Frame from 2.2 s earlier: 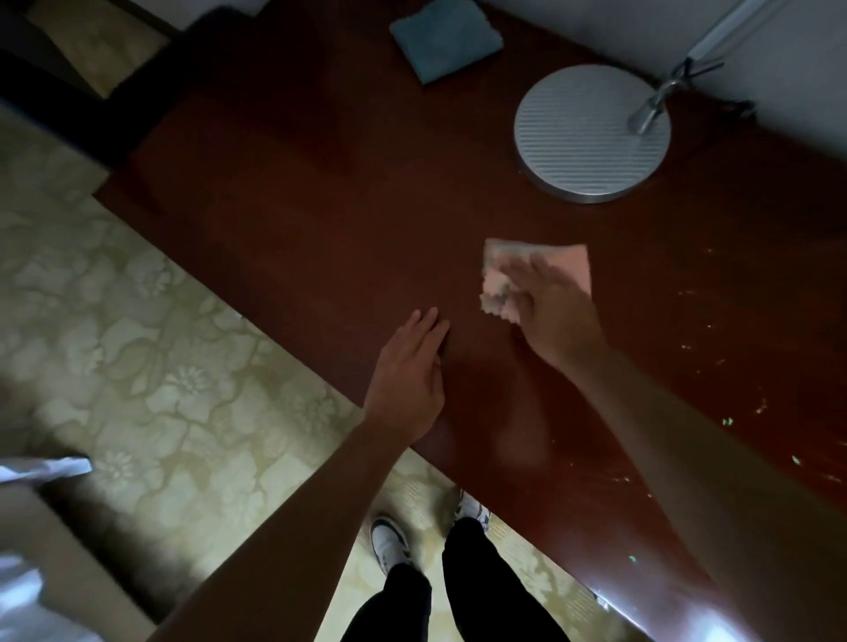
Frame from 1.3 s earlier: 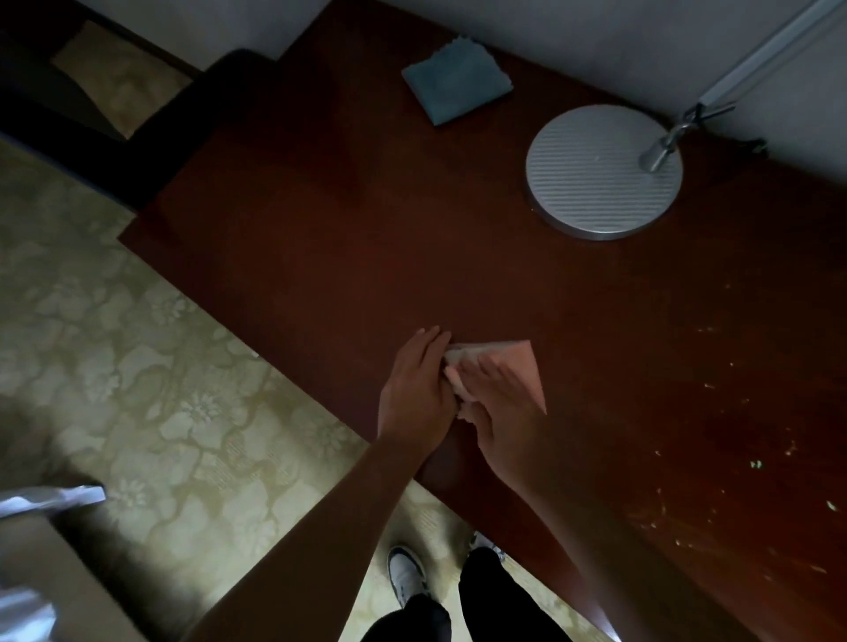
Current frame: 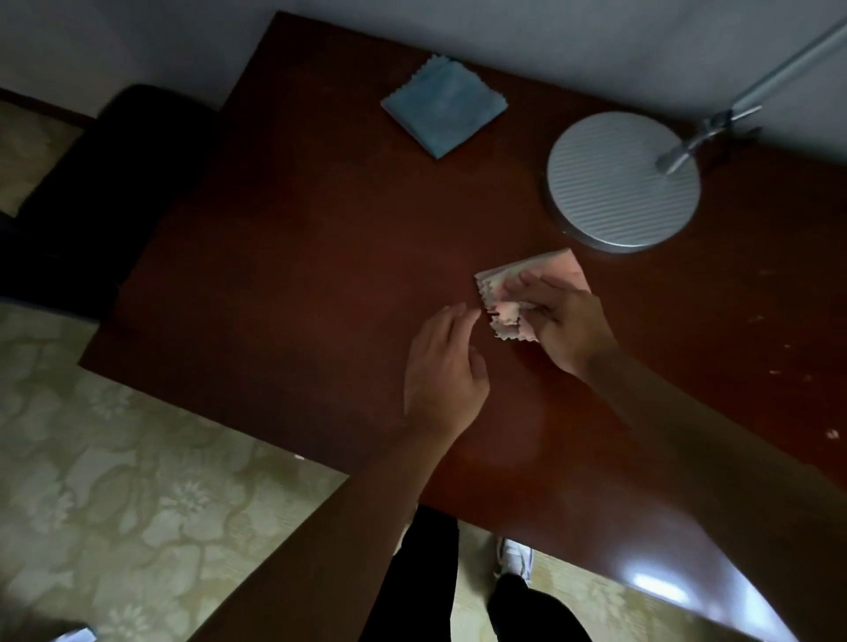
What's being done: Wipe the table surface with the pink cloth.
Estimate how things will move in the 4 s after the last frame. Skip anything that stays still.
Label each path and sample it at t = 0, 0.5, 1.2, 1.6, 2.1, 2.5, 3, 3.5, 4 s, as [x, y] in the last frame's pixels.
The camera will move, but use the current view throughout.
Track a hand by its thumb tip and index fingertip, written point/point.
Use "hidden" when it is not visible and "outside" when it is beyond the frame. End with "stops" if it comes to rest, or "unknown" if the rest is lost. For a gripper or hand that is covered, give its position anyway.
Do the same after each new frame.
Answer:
pink cloth: [532, 294] [651, 473] [677, 543] [667, 413] [636, 451] [648, 419] [641, 447] [658, 409] [650, 404]
left hand: [468, 354]/[471, 313] [569, 481]/[563, 432] [584, 499]/[576, 446] [563, 454]/[553, 402] [569, 449]/[567, 395] [567, 447]/[566, 395] [573, 418]/[581, 375] [572, 407]/[569, 371] [571, 408]/[568, 372]
right hand: [530, 309]/[506, 285] [633, 498]/[611, 467] [658, 563]/[639, 529] [644, 424]/[644, 394] [612, 464]/[603, 438] [627, 428]/[613, 393] [625, 465]/[610, 432] [639, 421]/[628, 388] [626, 422]/[616, 388]

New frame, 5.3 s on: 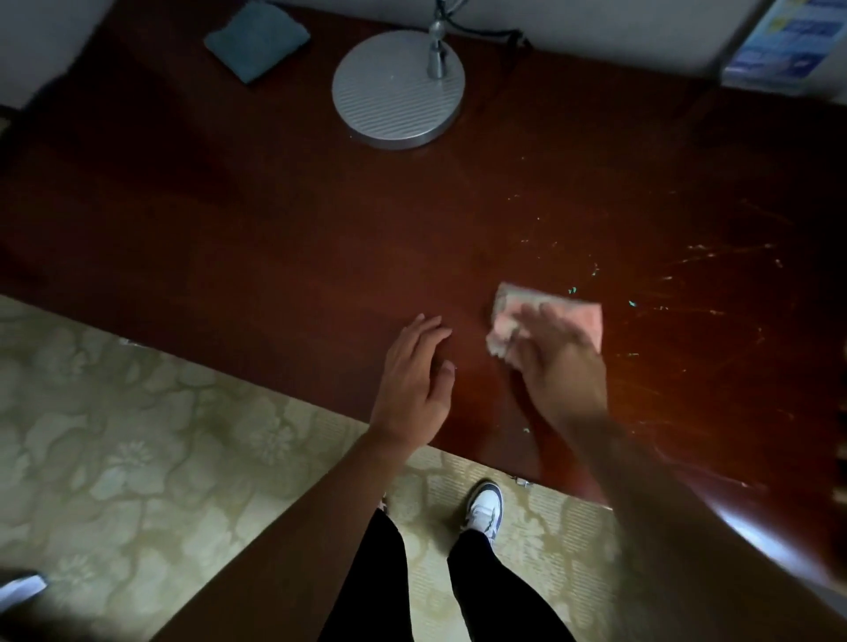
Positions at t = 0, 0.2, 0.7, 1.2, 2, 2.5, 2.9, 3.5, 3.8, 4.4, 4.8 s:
pink cloth: [545, 326] [537, 348] [583, 400] [572, 389] [438, 359] [486, 411] [462, 413] [520, 424] [540, 417] [456, 310] [440, 295]
left hand: [446, 361]/[448, 330] [446, 361]/[448, 331] [464, 372]/[468, 349] [363, 364]/[384, 339] [338, 366]/[365, 337] [362, 375]/[379, 348] [375, 384]/[389, 353] [371, 388]/[385, 355] [368, 390]/[385, 358] [330, 364]/[342, 333] [312, 341]/[320, 306]
right hand: [526, 339]/[515, 309] [513, 363]/[504, 331] [550, 404]/[564, 384] [545, 392]/[550, 374] [423, 363]/[423, 329] [474, 429]/[472, 390] [430, 430]/[432, 407] [487, 432]/[495, 410] [516, 429]/[522, 400] [434, 325]/[429, 299] [415, 309]/[416, 285]

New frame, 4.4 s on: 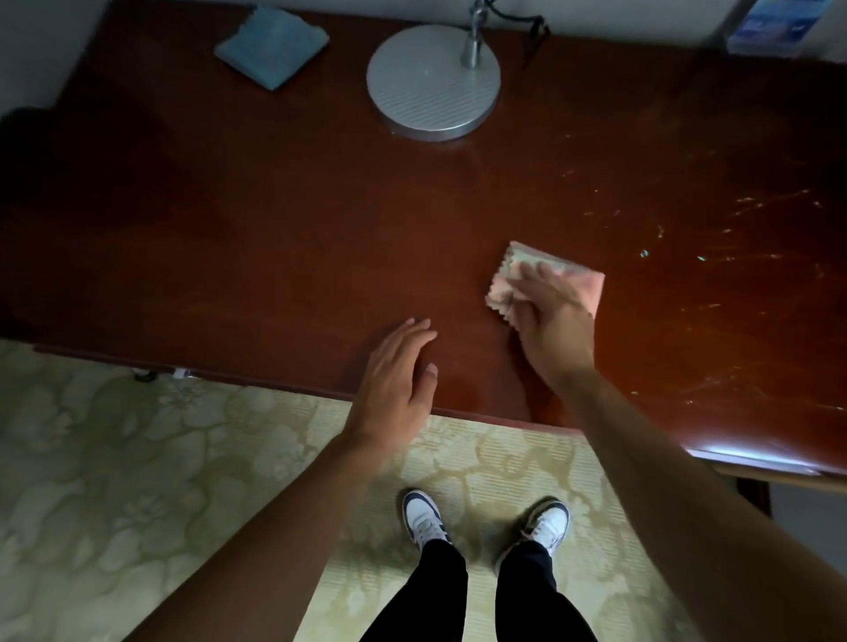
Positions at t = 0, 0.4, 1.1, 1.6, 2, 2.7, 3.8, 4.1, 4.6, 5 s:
pink cloth: [545, 287] [532, 273] [459, 221] [418, 368] [543, 367] [713, 377] [662, 382] [811, 398] [784, 402] [798, 395]
left hand: [430, 359]/[435, 327] [405, 339]/[405, 303] [360, 316]/[352, 276] [346, 313]/[335, 281] [464, 336]/[462, 300] [590, 361]/[584, 323] [598, 369]/[587, 328] [628, 378]/[634, 344] [716, 394]/[715, 357] [720, 393]/[717, 356]
right hand: [524, 306]/[512, 281] [508, 291]/[500, 268] [441, 239]/[432, 217] [402, 395]/[376, 378] [523, 386]/[513, 360] [683, 393]/[691, 363] [630, 387]/[622, 365] [775, 405]/[775, 378] [768, 419]/[740, 384] [777, 408]/[756, 373]

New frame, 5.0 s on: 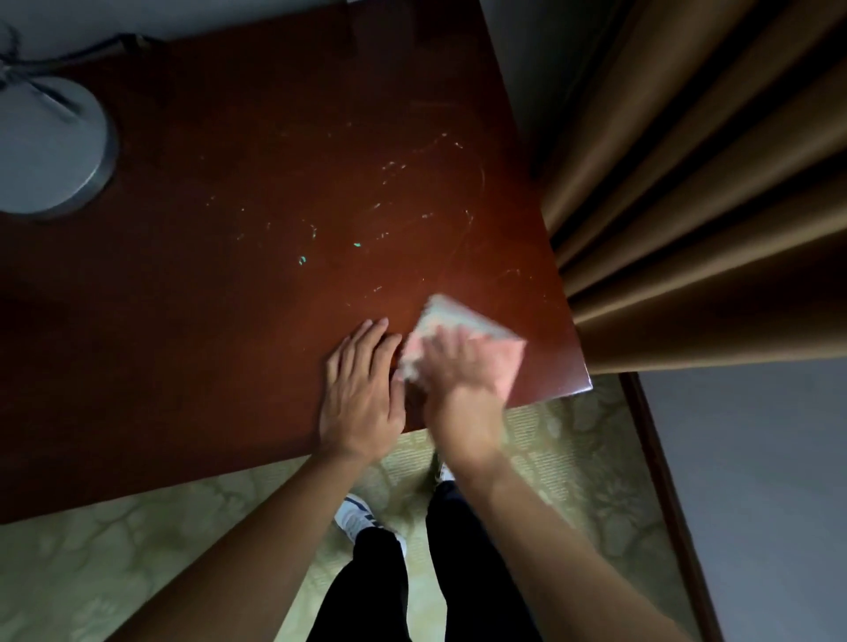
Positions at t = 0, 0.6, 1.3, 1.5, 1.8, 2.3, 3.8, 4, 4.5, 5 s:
pink cloth: [462, 349] [456, 371] [344, 313] [336, 310] [324, 291] [278, 240] [209, 165] [276, 180] [298, 154] [295, 158]
left hand: [393, 375]/[393, 336] [394, 372]/[390, 336] [196, 386]/[211, 350] [193, 353]/[207, 312] [200, 320]/[199, 281] [188, 309]/[199, 263] [159, 252]/[158, 230] stops
right hand: [438, 372]/[430, 339] [421, 396]/[428, 361] [319, 343]/[319, 305] [309, 339]/[308, 305] [293, 315]/[305, 283] [257, 264]/[263, 231] [183, 184]/[191, 159] [249, 195]/[266, 171] [277, 171]/[286, 144] [272, 175]/[282, 145]

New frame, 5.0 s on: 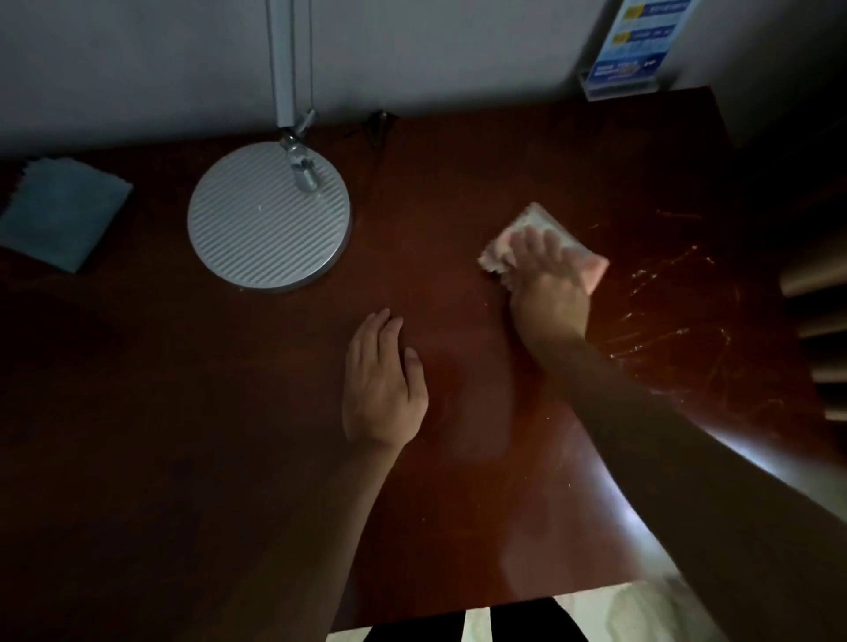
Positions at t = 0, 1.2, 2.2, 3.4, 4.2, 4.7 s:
pink cloth: [543, 254] [472, 277] [387, 469] [624, 389] [628, 342] [704, 396]
left hand: [403, 348]/[394, 322] [408, 348]/[399, 324] [311, 411]/[317, 393] [593, 369]/[573, 342] [542, 390]/[527, 360] [636, 395]/[621, 365]
right hand: [516, 269]/[521, 237] [447, 297]/[445, 268] [369, 513]/[355, 466] [583, 423]/[590, 366] [596, 362]/[603, 313] [685, 419]/[676, 375]

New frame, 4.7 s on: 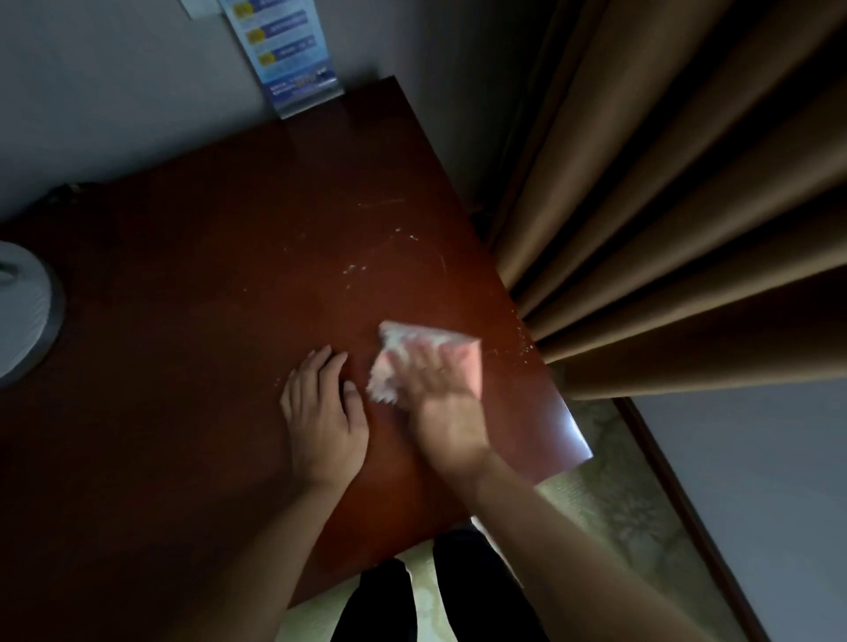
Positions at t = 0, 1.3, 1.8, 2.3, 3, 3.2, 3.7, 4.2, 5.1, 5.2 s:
pink cloth: [426, 365] [333, 351] [294, 340] [244, 375] [282, 270] [288, 303] [396, 238] [405, 235] [279, 279] [266, 268]
left hand: [346, 387]/[341, 361] [228, 414]/[214, 367] [225, 431]/[218, 368] [173, 412]/[168, 376] [192, 393]/[202, 352] [212, 372]/[218, 334] [281, 321]/[302, 294] [289, 325]/[301, 296] [231, 303]/[224, 277] [218, 301]/[210, 275]
right hand: [411, 392]/[398, 353] [315, 378]/[304, 346] [274, 367]/[265, 333] [233, 426]/[215, 391] [264, 295]/[259, 268] [253, 333]/[270, 320] [368, 262]/[366, 228] [378, 262]/[379, 228] [244, 306]/[235, 280] [230, 297]/[225, 267]

